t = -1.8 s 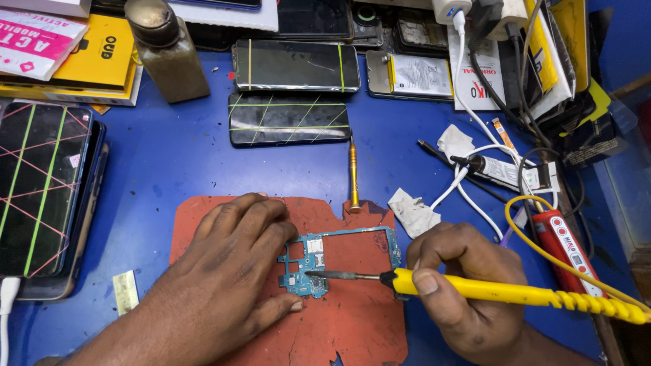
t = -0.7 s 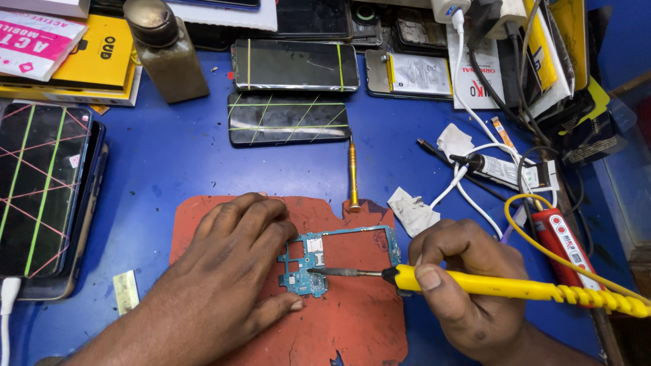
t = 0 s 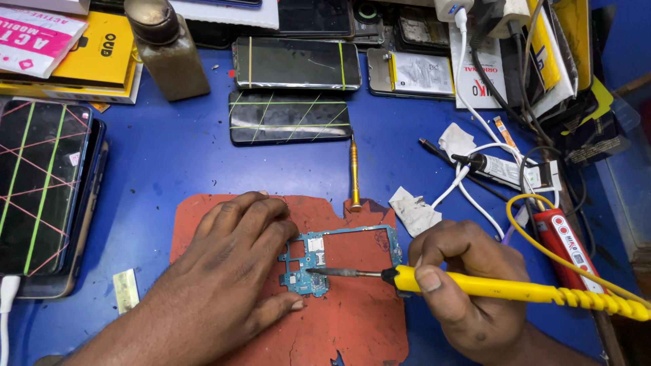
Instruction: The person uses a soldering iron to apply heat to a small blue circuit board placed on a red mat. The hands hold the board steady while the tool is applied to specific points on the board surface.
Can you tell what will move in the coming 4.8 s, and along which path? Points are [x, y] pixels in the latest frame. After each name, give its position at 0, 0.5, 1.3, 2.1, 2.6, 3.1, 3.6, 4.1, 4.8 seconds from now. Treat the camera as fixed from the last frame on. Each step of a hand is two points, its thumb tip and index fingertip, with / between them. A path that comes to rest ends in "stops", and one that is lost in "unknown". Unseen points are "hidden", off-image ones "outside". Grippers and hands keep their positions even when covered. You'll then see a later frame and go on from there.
left hand: [300, 311]/[291, 234] [300, 311]/[291, 234] [300, 310]/[291, 235] [298, 311]/[290, 235] [294, 300]/[288, 232] [300, 304]/[290, 234] stops

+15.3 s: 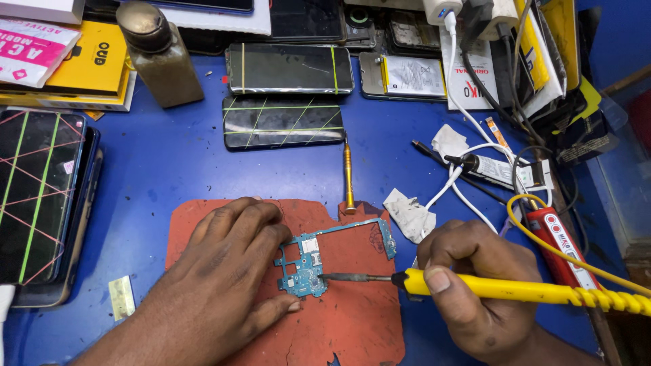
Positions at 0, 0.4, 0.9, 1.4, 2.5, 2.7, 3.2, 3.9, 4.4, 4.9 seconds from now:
left hand: [298, 309]/[284, 237] [297, 310]/[284, 238] [297, 308]/[285, 237] [296, 309]/[284, 238] [297, 309]/[285, 237] [297, 309]/[285, 237] [295, 306]/[283, 238] [290, 297]/[278, 227] stops

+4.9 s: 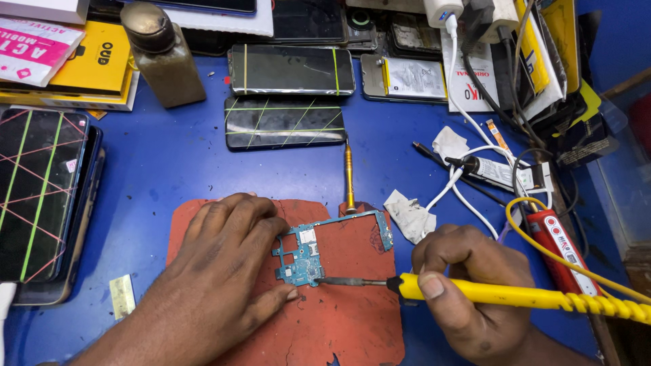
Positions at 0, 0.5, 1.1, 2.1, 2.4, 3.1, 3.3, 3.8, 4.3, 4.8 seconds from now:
right hand: [428, 274]/[434, 277] [425, 274]/[431, 274] [424, 272]/[431, 272] [421, 272]/[427, 271] [420, 271]/[427, 271] [423, 269]/[429, 269] [423, 269]/[430, 270] [422, 268]/[428, 269] [415, 271]/[422, 269] [414, 270]/[422, 267]

